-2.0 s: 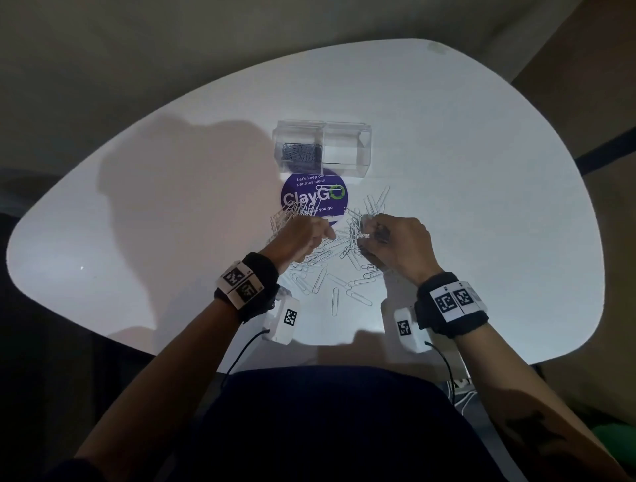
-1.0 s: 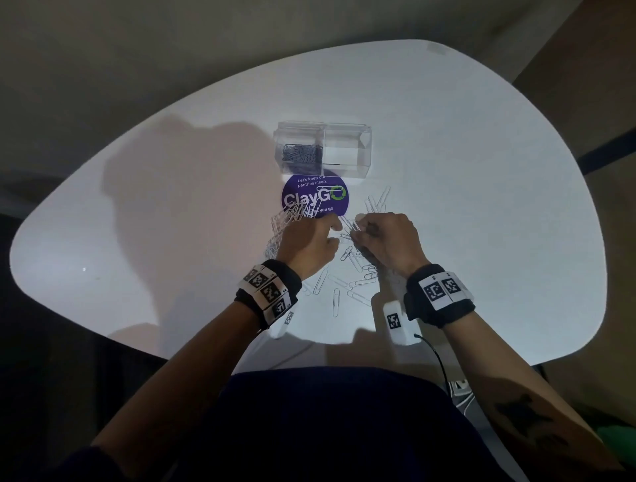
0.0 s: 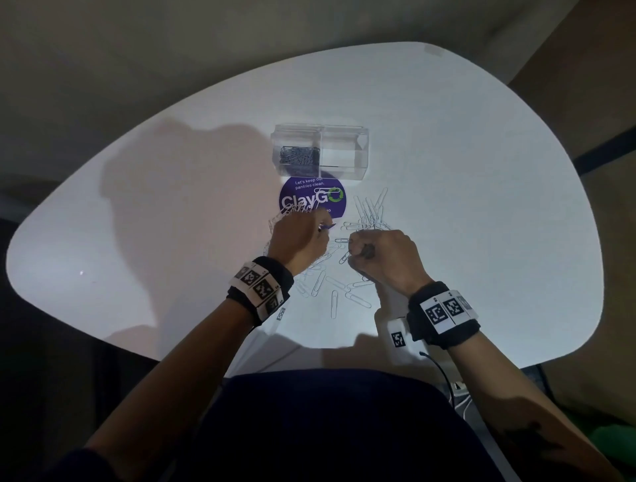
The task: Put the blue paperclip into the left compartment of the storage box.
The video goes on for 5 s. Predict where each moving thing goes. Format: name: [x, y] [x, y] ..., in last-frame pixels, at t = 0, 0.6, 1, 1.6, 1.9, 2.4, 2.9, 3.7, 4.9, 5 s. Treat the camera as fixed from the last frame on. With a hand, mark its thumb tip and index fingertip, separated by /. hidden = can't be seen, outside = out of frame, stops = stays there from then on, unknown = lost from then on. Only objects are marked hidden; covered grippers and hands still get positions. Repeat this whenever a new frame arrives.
blue paperclips: [326, 228] [319, 232] [313, 235] hidden hidden hidden hidden hidden hidden hidden
blue paperclip: [343, 258] [343, 258] [344, 258] [327, 228] hidden hidden hidden hidden hidden hidden
blue paperclips: hidden hidden hidden hidden hidden hidden hidden [357, 230] [372, 232] [371, 232]
left hand: [323, 228]/[328, 222] [324, 223]/[321, 235] [320, 229]/[326, 231] [312, 197]/[307, 204] [302, 129]/[307, 140] [266, 141]/[280, 136] [333, 234]/[342, 231] [356, 235]/[357, 233] [375, 245]/[375, 231] [374, 247]/[376, 229]
right hand: [357, 263]/[357, 258] [352, 252]/[351, 245] [353, 262]/[348, 256] [340, 229]/[352, 239] [357, 213]/[364, 207] [300, 126]/[292, 126] [354, 177]/[348, 172] [398, 261]/[397, 254] [382, 240]/[378, 234] [380, 242]/[375, 231]

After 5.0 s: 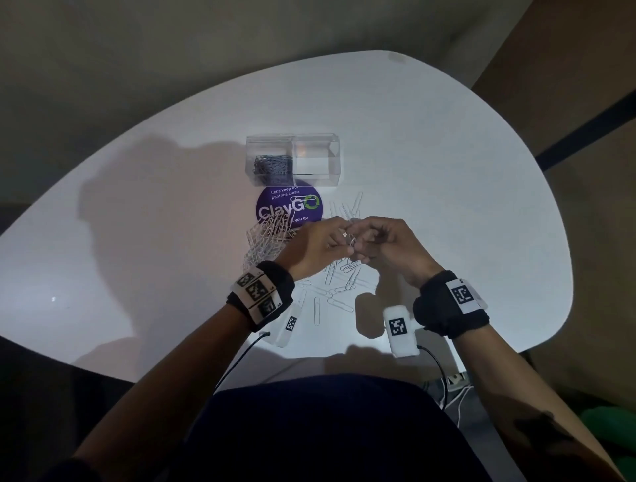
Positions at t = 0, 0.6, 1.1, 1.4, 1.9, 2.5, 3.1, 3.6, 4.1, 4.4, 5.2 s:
blue paperclips: [347, 237] [330, 237] [330, 230] [330, 226] hidden hidden hidden [332, 246] [324, 236] [329, 239] [337, 242]
left hand: [351, 251]/[352, 234] [333, 242]/[333, 237] [332, 232]/[351, 217] [317, 227]/[324, 229] [345, 235]/[350, 229] [340, 231]/[338, 227] [324, 220]/[328, 219] [334, 248]/[332, 248] [327, 239]/[328, 229] [330, 239]/[329, 237] [340, 232]/[322, 241]
right hand: [356, 247]/[351, 236] [367, 244]/[361, 240] [356, 237]/[361, 225] [361, 240]/[363, 234] [372, 233]/[364, 230] [384, 233]/[369, 222] [363, 263]/[365, 260] [364, 254]/[361, 256] [367, 240]/[383, 241] [370, 247]/[380, 237] [351, 259]/[356, 252]

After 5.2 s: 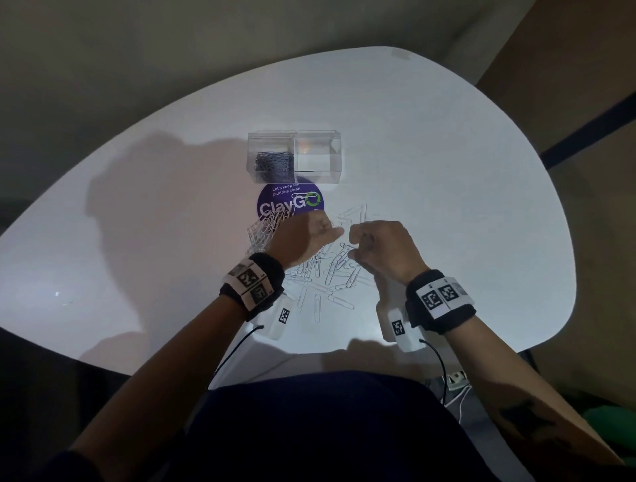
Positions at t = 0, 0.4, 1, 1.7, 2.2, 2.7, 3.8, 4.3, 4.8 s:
blue paperclips: [338, 239] [342, 241] hidden hidden hidden hidden hidden hidden [294, 244]
left hand: [341, 229]/[323, 238] [348, 241]/[349, 234] [329, 234]/[325, 236] [332, 255]/[330, 247] [330, 246]/[317, 254] [293, 240]/[300, 232] [299, 245]/[299, 252] [291, 231]/[284, 234] [301, 248]/[305, 245]
right hand: [352, 256]/[357, 249] [368, 242]/[367, 236] [347, 264]/[343, 253] [362, 238]/[371, 249] [369, 235]/[374, 233] [348, 256]/[348, 255] [330, 226]/[324, 231] [327, 251]/[339, 254] [328, 265]/[338, 264]

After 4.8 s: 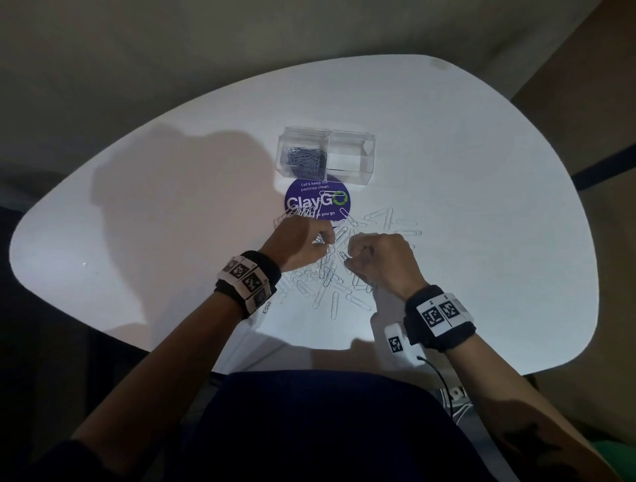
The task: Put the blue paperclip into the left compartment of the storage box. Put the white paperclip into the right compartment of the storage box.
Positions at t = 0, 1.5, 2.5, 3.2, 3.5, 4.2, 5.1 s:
left hand: [325, 244]/[329, 242] [319, 235]/[317, 234] [294, 144]/[298, 153] [260, 144]/[274, 142] [245, 183]/[262, 177] [277, 227]/[277, 215] [307, 254]/[303, 223]
right hand: [350, 264]/[360, 264] [339, 240]/[340, 240] [362, 191]/[363, 190] [304, 135]/[299, 140] [300, 155]/[287, 156] [333, 150]/[328, 158] [357, 251]/[369, 229]

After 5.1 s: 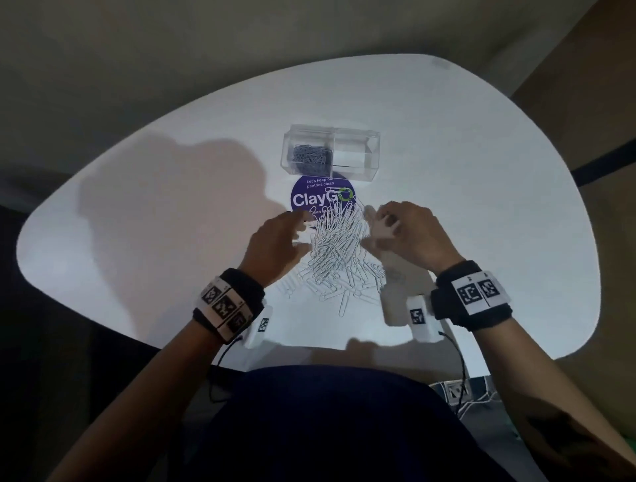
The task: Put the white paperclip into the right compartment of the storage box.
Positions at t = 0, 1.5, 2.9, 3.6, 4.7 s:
bunch of white paperclips: [338, 224] [331, 219] [362, 129] [359, 155] [359, 155]
left hand: [315, 249]/[311, 218] [328, 228]/[327, 210] [353, 134]/[343, 127] [346, 136]/[349, 143] [303, 293]/[301, 231]
right hand: [364, 245]/[376, 224] [347, 259]/[346, 202] [373, 152]/[377, 133] [372, 138]/[362, 140] [368, 281]/[363, 237]

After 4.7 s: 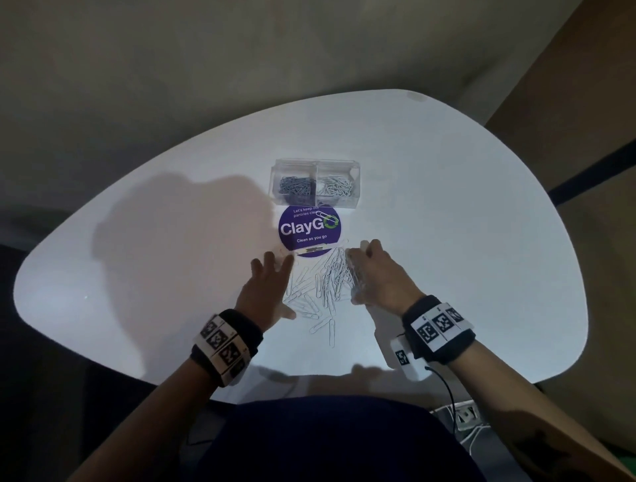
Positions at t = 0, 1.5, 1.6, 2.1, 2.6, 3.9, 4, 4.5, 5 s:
bunch of white paperclips: [331, 276] [339, 202] [342, 187] [340, 168] [336, 186] stops
left hand: [293, 320]/[289, 259] [327, 215]/[330, 209] [333, 200]/[331, 192] [328, 175]/[330, 162] [329, 203]/[319, 191] [321, 292]/[304, 248] [323, 308]/[313, 256] [329, 309]/[319, 270] [318, 243]/[326, 225]
right hand: [356, 306]/[349, 262] [351, 210]/[351, 193] [355, 196]/[353, 184] [353, 169]/[346, 154] [354, 169]/[345, 158] [345, 249]/[343, 231] [349, 268]/[347, 244] [353, 298]/[349, 264] [330, 329]/[346, 294]

